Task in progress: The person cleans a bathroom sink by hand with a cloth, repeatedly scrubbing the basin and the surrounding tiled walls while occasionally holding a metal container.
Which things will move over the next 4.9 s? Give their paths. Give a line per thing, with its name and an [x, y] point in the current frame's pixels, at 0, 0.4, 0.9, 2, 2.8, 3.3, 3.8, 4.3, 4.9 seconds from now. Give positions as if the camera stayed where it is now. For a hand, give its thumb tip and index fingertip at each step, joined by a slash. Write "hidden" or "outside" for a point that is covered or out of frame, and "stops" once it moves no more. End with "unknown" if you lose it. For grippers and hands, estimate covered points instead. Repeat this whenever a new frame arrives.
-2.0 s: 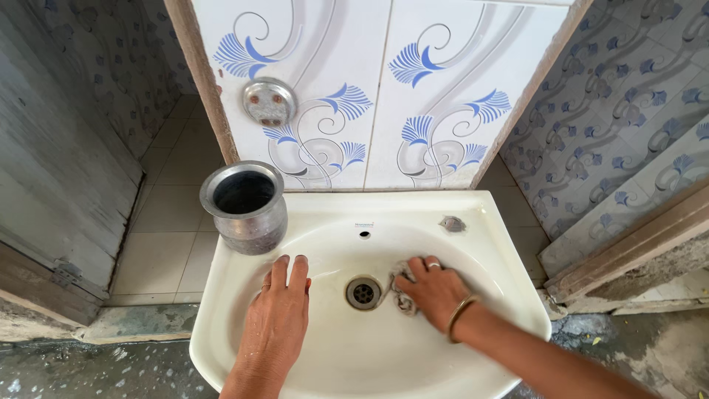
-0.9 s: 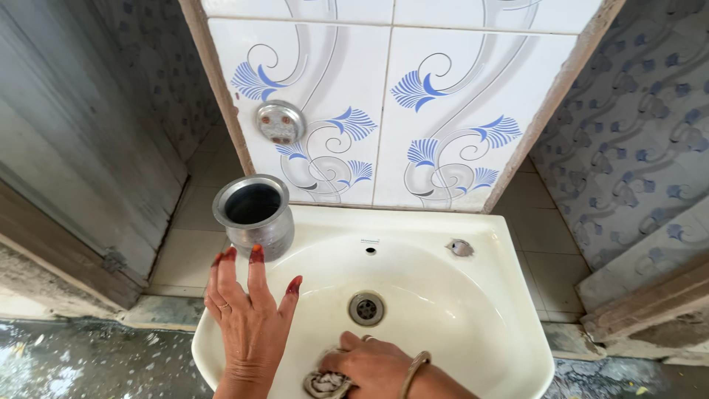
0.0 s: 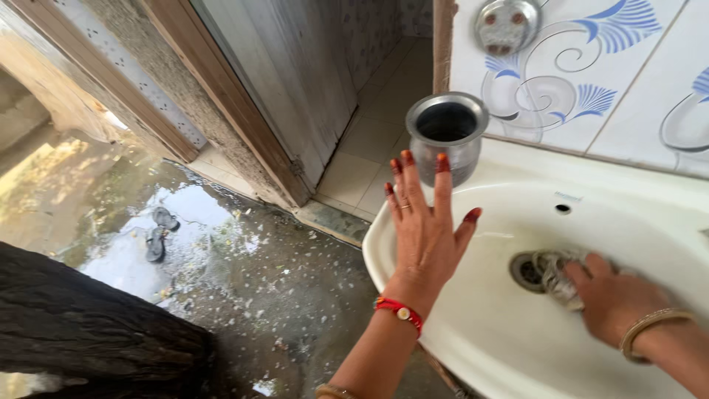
crumpled grey-beige cloth: [565, 277] [465, 300] hidden [697, 245] [637, 360] [440, 302] [461, 320] [447, 304] [514, 264]
left hand: [478, 209]/[438, 156] [465, 201]/[409, 159] [510, 239]/[496, 213] [493, 243]/[482, 208] [479, 239]/[466, 207] [425, 213]/[397, 193] [388, 211]/[371, 211] [441, 227]/[406, 189] [497, 168]/[442, 130]
right hand: [593, 308]/[569, 271] [495, 317]/[458, 285] [469, 304]/[460, 292] outside/[701, 226] [637, 390]/[652, 376] [452, 326]/[434, 289] [491, 343]/[452, 299] [468, 327]/[442, 289] [511, 254]/[509, 237]

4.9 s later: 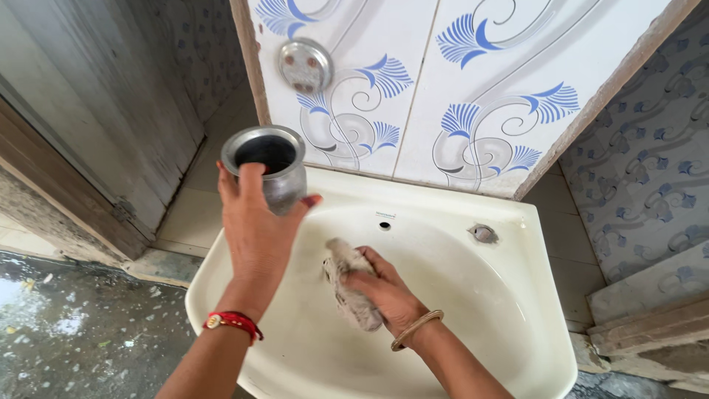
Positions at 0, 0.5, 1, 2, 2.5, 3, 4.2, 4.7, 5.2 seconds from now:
small steel pot: [269, 170] [298, 211] [284, 215] [195, 190] [259, 169] [266, 174] [260, 172] stops
crumpled grey-beige cloth: [353, 284] [354, 300] [286, 327] [293, 195] [456, 204] [246, 293] [304, 350] [421, 287] [315, 271]
left hand: [320, 196]/[263, 163] [335, 251]/[343, 232] [303, 214]/[270, 209] [224, 190]/[180, 186] [275, 176]/[251, 169] [291, 174]/[244, 157] [261, 231]/[247, 240] [283, 260]/[262, 264] [288, 271]/[268, 266]
right hand: [347, 275]/[349, 258] [343, 267]/[340, 263] [295, 357]/[288, 319] [315, 208]/[288, 192] [450, 222]/[473, 190] [263, 320]/[242, 276] [312, 370]/[304, 341] [411, 307]/[407, 280] [323, 290]/[310, 289]

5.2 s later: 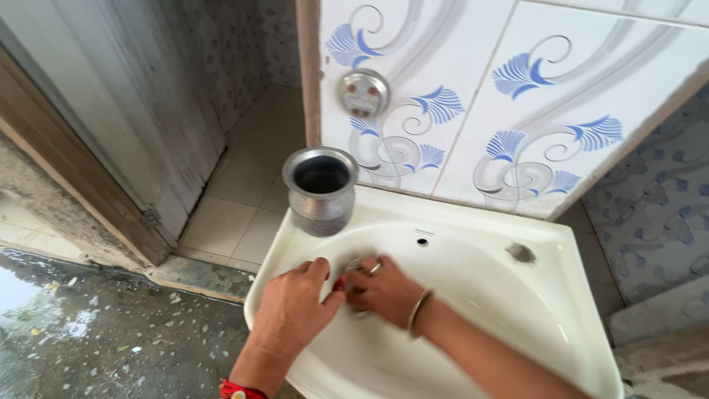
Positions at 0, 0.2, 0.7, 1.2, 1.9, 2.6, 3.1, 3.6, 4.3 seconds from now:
crumpled grey-beige cloth: [357, 284] [451, 276] [423, 240] [519, 322] [353, 346] [440, 228] [425, 247] [412, 264] [396, 232]
left hand: [340, 283]/[321, 278] [338, 278]/[317, 278] [341, 277]/[321, 278] [342, 285]/[321, 287] [345, 280]/[337, 275] [478, 234]/[462, 190] [462, 194]/[440, 206] [445, 159]/[417, 196] [378, 145]/[364, 175]
right hand: [365, 303]/[353, 301] [452, 299]/[432, 287] [444, 247]/[418, 230] [526, 337]/[502, 305] [369, 364]/[347, 339] [441, 191]/[404, 188] [427, 180]/[400, 200] [406, 188]/[389, 208] [401, 187]/[384, 211]

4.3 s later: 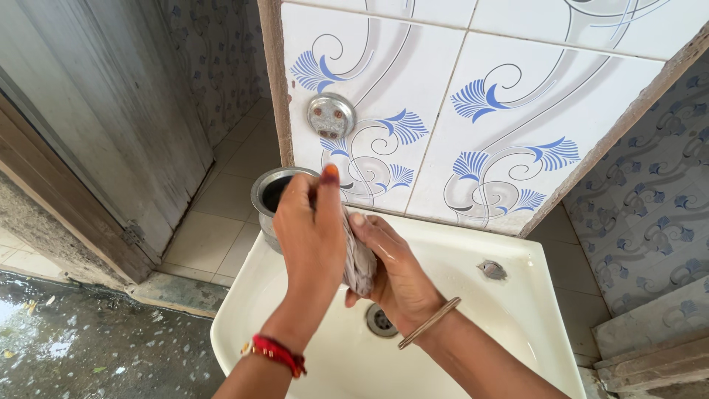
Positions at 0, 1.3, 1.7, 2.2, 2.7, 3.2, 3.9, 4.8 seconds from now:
small steel pot: [279, 207] [319, 231] [315, 222] [294, 206] stops
crumpled grey-beige cloth: [357, 257] [369, 298] [349, 310] [376, 217] [393, 228] [343, 207] [424, 135] [345, 105]
left hand: [337, 172]/[326, 200] [366, 262]/[383, 232] [363, 244]/[362, 207] [317, 202]/[284, 199] [337, 223]/[276, 181] [351, 284]/[357, 254] [337, 259]/[271, 224] [320, 247]/[289, 212]
right hand: [361, 212]/[347, 235] [371, 267]/[369, 264] [354, 283]/[351, 276] [366, 228]/[395, 182] [392, 236]/[403, 194] [369, 242]/[339, 218] [435, 165]/[402, 136] [366, 142]/[316, 119]

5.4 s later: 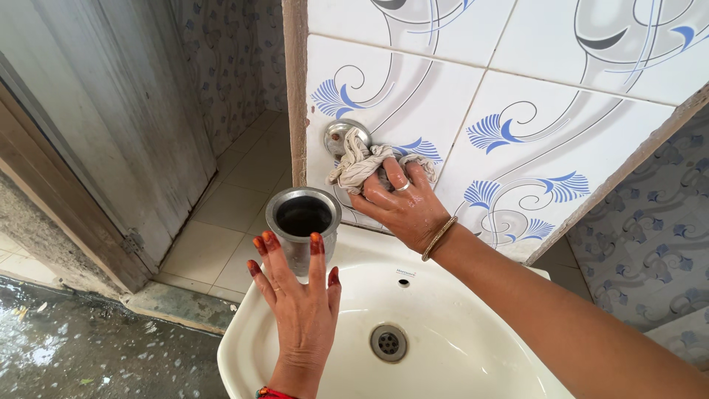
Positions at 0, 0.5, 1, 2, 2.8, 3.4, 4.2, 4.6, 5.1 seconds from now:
small steel pot: [305, 231] [305, 231] [307, 240] [291, 235] stops
crumpled grey-beige cloth: [368, 165] [435, 88] [352, 172] [503, 140] [428, 244] [439, 246] [411, 243] [411, 260] [489, 293]
left hand: [334, 274]/[317, 237] [337, 272]/[320, 230] [324, 270]/[299, 263] [331, 262]/[274, 228] [385, 321]/[382, 293] [322, 313]/[248, 275] [334, 324]/[261, 275] stops
right hand: [380, 203]/[352, 192] [444, 141]/[418, 109] [367, 199]/[346, 189] [530, 176]/[505, 144] [449, 276]/[430, 249] [433, 272]/[432, 244] [405, 271]/[401, 239] [434, 285]/[415, 259] [494, 328]/[501, 302]

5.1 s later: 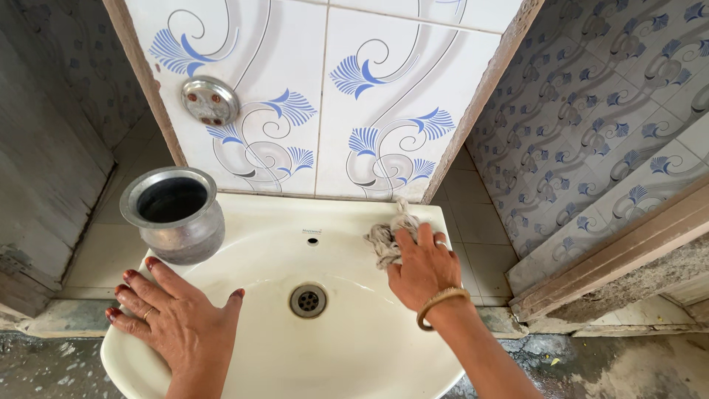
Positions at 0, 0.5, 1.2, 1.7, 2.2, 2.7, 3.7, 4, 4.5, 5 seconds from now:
crumpled grey-beige cloth: [391, 237] [384, 251] [403, 316] [374, 337] [345, 358] [231, 352] [259, 342] [266, 339] [212, 308] [309, 343]
left hand: [240, 296]/[145, 263] [242, 302]/[144, 268] [240, 329]/[161, 290] [235, 321]/[225, 304] [253, 324]/[237, 336] [210, 316]/[218, 332] [151, 324]/[167, 307] [119, 336]/[133, 307] [178, 311]/[170, 299] [186, 300]/[175, 295]
right hand: [397, 268]/[403, 243] [395, 248]/[390, 231] [399, 344]/[399, 309] [226, 376]/[234, 340] [358, 381]/[343, 348] outside/[213, 369] [182, 379]/[185, 329] [292, 369]/[302, 364] [223, 345]/[208, 319] [316, 356]/[308, 331]

